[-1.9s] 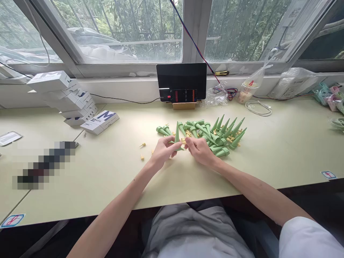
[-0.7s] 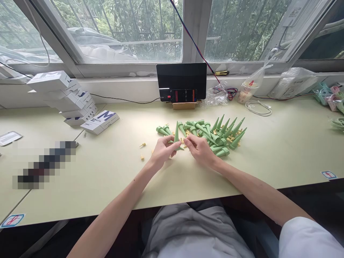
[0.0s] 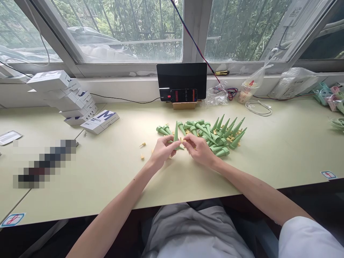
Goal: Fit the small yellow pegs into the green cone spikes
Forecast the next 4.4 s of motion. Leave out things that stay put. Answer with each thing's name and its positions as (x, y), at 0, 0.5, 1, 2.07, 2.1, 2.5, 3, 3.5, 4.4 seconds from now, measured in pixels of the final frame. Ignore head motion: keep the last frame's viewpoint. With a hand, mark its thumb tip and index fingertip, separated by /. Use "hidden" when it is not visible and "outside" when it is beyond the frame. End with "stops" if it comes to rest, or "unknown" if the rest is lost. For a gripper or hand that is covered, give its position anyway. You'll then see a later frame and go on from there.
right hand: (183, 142)/(184, 145) (184, 139)/(190, 151) (184, 140)/(185, 144) (184, 140)/(185, 146) (184, 140)/(185, 145) stops

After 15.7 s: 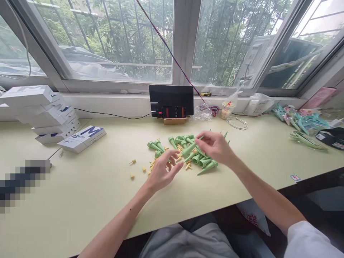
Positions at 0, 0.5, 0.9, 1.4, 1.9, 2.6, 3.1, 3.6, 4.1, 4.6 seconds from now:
green cone spike: (189, 148) (215, 125) (205, 128) (203, 134) stops
left hand: (182, 162)/(181, 155) (183, 163)/(182, 158) (182, 163)/(182, 160) (182, 164)/(182, 162) (181, 165)/(181, 163) (182, 165)/(182, 164) (182, 166)/(182, 166) (171, 166)/(181, 163) (179, 163)/(181, 162) (177, 157)/(177, 159)
right hand: (195, 141)/(196, 143) (220, 118)/(221, 120) (205, 122)/(204, 123) (206, 128)/(203, 129) (204, 128)/(202, 131) (206, 129)/(205, 133) (190, 130)/(189, 131) (188, 140)/(188, 138) (189, 142)/(189, 141) (182, 143)/(181, 140)

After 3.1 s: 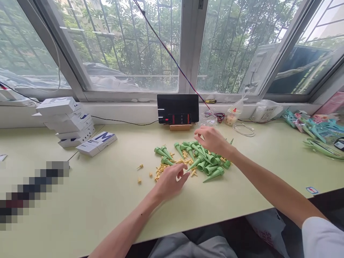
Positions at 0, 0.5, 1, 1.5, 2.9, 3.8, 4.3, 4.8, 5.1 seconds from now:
green cone spike: hidden hidden hidden (186, 145) (173, 163) (175, 166) stops
left hand: (188, 172)/(188, 172) (178, 171)/(187, 169) (185, 169)/(188, 168) (183, 162)/(183, 165) (172, 152)/(172, 157) (176, 153)/(174, 158) stops
right hand: (196, 136)/(195, 137) (194, 146)/(194, 144) (195, 148)/(195, 146) (189, 149)/(187, 146) (184, 165)/(185, 166) (181, 160)/(179, 164) (179, 161)/(178, 164) (179, 163)/(177, 166) (180, 162)/(179, 167)

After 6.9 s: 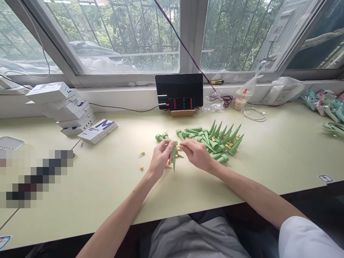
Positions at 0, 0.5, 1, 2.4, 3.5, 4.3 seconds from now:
left hand: (176, 141)/(175, 147) (177, 141)/(176, 146) (178, 142)/(178, 146) (181, 146)/(179, 141) (181, 149)/(178, 143) (180, 150)/(179, 143)

